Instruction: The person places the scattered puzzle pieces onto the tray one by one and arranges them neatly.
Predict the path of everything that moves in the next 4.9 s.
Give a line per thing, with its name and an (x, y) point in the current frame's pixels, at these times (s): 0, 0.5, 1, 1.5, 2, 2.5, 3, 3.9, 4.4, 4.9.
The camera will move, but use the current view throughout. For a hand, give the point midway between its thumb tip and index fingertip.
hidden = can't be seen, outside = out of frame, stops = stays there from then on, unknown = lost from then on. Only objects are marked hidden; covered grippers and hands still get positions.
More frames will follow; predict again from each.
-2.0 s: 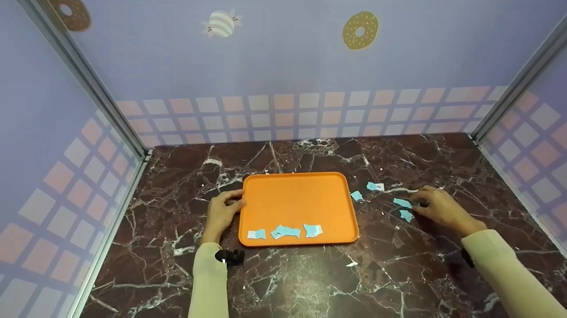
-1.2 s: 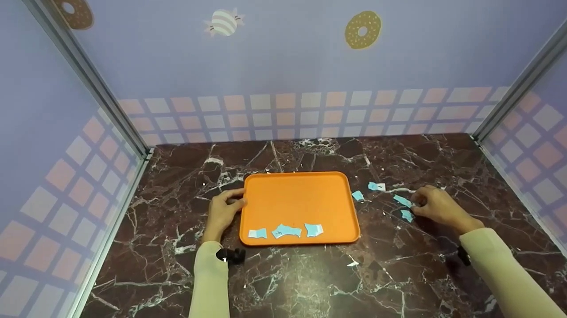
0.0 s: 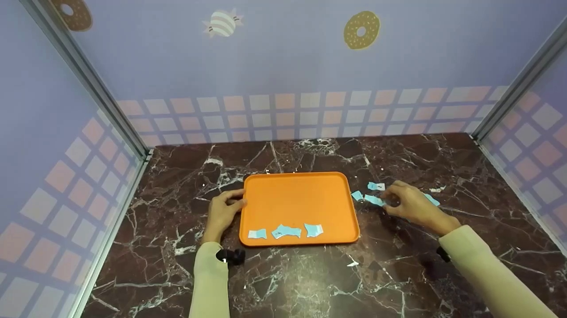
light blue paper strip with white end: (374, 201) (357, 206) (342, 214) (337, 225) stops
right hand: (379, 200) (363, 204) (348, 212) (341, 221) (342, 225) (341, 224) (351, 207) (373, 186) stops

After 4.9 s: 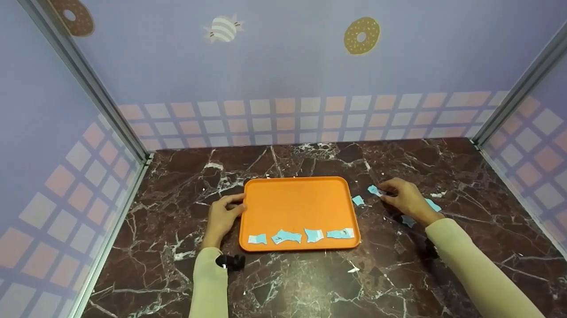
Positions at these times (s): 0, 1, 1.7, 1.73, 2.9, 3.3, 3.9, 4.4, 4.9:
blue and white paper piece with dark mark: (377, 191) (376, 192) (368, 189) (367, 188) (315, 198) (297, 204) (279, 209) (267, 215) (258, 221)
right hand: (376, 189) (378, 192) (371, 189) (370, 189) (320, 197) (301, 202) (283, 207) (270, 212) (261, 218)

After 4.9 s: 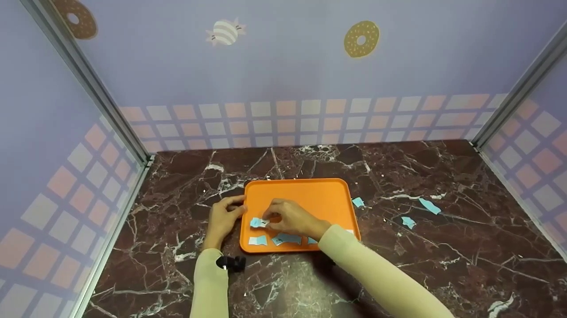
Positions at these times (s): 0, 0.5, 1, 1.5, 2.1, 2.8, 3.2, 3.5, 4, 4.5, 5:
right hand: (262, 219) (259, 221) (259, 222) (269, 214) (302, 199) (337, 190) (352, 188) (358, 189) (358, 192) (359, 194) (355, 197)

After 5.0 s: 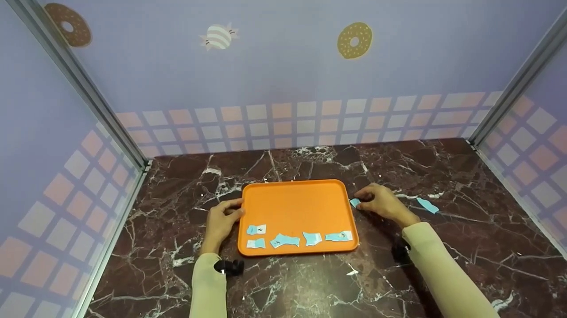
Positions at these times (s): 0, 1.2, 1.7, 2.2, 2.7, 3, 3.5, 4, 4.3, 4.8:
small square light blue paper piece: (355, 202) (357, 202) (353, 195) (333, 194) (310, 199) (298, 204) (286, 213) (280, 220) (278, 223) (277, 225)
right hand: (353, 198) (359, 200) (353, 194) (334, 192) (310, 198) (299, 202) (287, 211) (280, 217) (278, 219) (277, 221)

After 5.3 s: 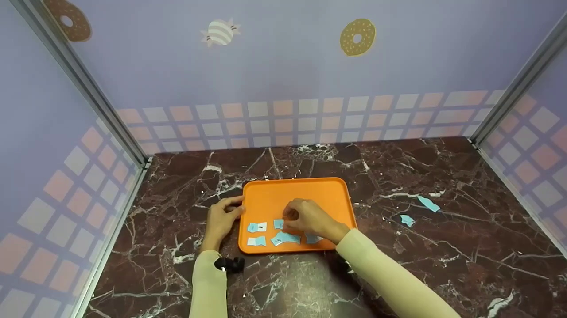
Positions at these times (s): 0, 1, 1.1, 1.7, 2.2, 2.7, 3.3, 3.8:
right hand: (280, 217) (334, 194) (342, 193) (383, 187) (406, 188) (418, 193) (424, 198) (426, 201)

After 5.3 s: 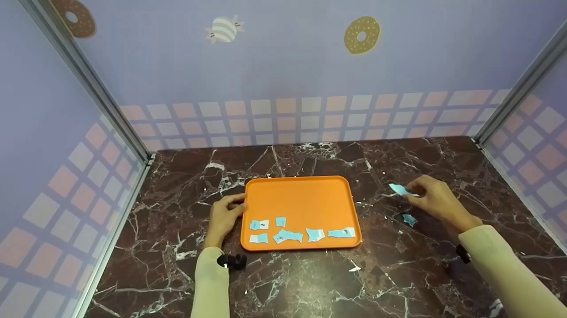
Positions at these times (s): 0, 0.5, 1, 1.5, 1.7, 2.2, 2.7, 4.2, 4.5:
long tapered light blue paper piece: (400, 189) (378, 189) (356, 193) (333, 202) (326, 206) (311, 213) (303, 219) stops
right hand: (403, 190) (381, 190) (359, 194) (336, 201) (329, 204) (314, 210) (305, 216) (315, 210) (328, 205)

